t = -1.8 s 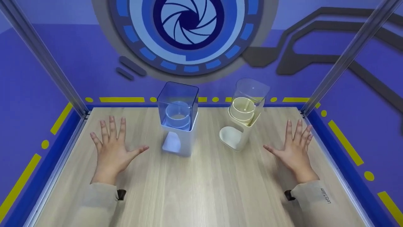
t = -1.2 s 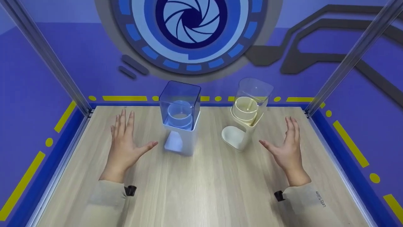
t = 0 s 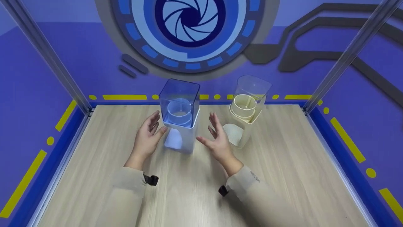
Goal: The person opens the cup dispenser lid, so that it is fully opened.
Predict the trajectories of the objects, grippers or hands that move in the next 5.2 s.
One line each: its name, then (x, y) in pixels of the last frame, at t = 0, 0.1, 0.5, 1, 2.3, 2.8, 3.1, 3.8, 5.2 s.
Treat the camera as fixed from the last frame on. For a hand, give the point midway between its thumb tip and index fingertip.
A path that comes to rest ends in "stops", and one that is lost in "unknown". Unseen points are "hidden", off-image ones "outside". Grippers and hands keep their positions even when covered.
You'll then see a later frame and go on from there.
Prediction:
light blue cup dispenser base: (180, 129) (180, 129) (180, 129) (180, 130) (187, 143) (188, 143) (189, 142) (188, 142) (194, 146)
blue-tinted square dispenser lid: (179, 102) (179, 102) (180, 102) (179, 104) (186, 116) (188, 115) (189, 115) (189, 114) (194, 120)
left hand: (165, 121) (166, 121) (168, 122) (169, 126) (179, 133) (177, 132) (177, 132) (178, 131) (182, 125)
right hand: (207, 126) (203, 125) (194, 120) (193, 120) (202, 132) (209, 127) (206, 128) (200, 129) (208, 134)

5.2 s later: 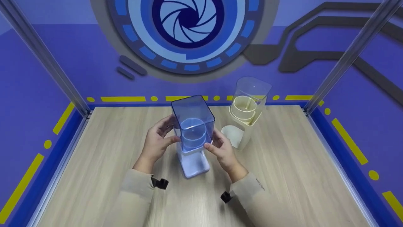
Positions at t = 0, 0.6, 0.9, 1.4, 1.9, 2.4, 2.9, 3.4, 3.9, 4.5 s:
light blue cup dispenser base: (193, 149) (195, 148) (195, 148) (196, 150) (197, 154) stops
blue-tinted square dispenser lid: (193, 122) (196, 121) (196, 121) (197, 123) (197, 131) stops
left hand: (181, 128) (180, 131) (179, 132) (181, 134) (185, 141) (193, 148) stops

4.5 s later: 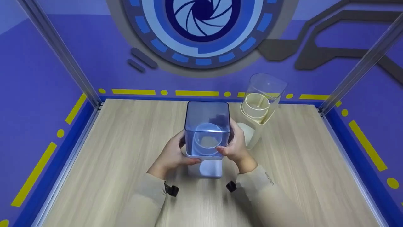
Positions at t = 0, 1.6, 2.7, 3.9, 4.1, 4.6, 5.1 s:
light blue cup dispenser base: (206, 153) (206, 152) (204, 151) (166, 134) (159, 131) (148, 127) (146, 126)
blue-tinted square dispenser lid: (207, 127) hidden (295, 139) (308, 136) (309, 137) (310, 141) (310, 142)
left hand: (202, 147) (201, 146) (198, 144) (158, 130) (150, 127) (139, 123) (137, 122)

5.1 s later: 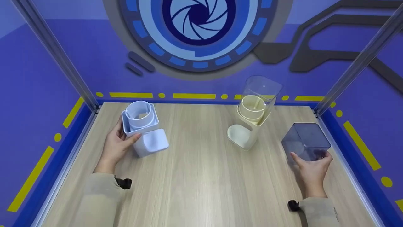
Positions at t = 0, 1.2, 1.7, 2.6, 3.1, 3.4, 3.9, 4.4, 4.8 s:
cream cup dispenser base: (249, 122) (249, 122) (249, 122) (249, 122) (249, 122) (249, 122) (245, 125) (242, 129) (242, 129)
clear rounded dispenser lid: (260, 97) (260, 97) (260, 97) (260, 97) (260, 97) (260, 96) (258, 100) (252, 105) (251, 106)
left hand: (134, 125) (124, 116) (157, 119) (201, 112) (222, 112) (228, 114) (232, 114) (236, 116) (237, 116)
right hand: (309, 153) (328, 141) (300, 126) (276, 111) (267, 110) (266, 111) (263, 113) (259, 118) (257, 120)

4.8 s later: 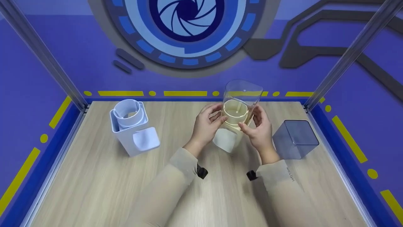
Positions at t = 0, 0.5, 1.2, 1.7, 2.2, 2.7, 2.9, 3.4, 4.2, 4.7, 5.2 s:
cream cup dispenser base: (232, 126) (230, 128) (228, 130) (226, 132) (226, 133) (226, 132) (226, 132) (226, 132) (221, 136) stops
clear rounded dispenser lid: (241, 102) (238, 105) (236, 106) (234, 109) (232, 110) (232, 109) (232, 108) (232, 109) (227, 113) stops
left hand: (227, 113) (225, 117) (226, 121) (221, 121) (219, 121) (220, 127) (223, 128) (223, 128) (213, 122) (207, 116) (202, 121)
right hand: (248, 116) (245, 121) (245, 127) (244, 135) (246, 131) (254, 108) (249, 107) (246, 110) (243, 124) (231, 136) (236, 134)

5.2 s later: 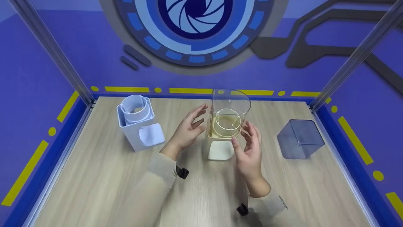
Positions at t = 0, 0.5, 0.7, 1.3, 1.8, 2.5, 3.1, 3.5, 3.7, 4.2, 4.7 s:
left hand: (207, 118) (215, 129) (218, 129) (218, 128) (221, 130) (221, 130) stops
right hand: (242, 132) (248, 109) (242, 107) (235, 106) (236, 108) (236, 106) (231, 116) stops

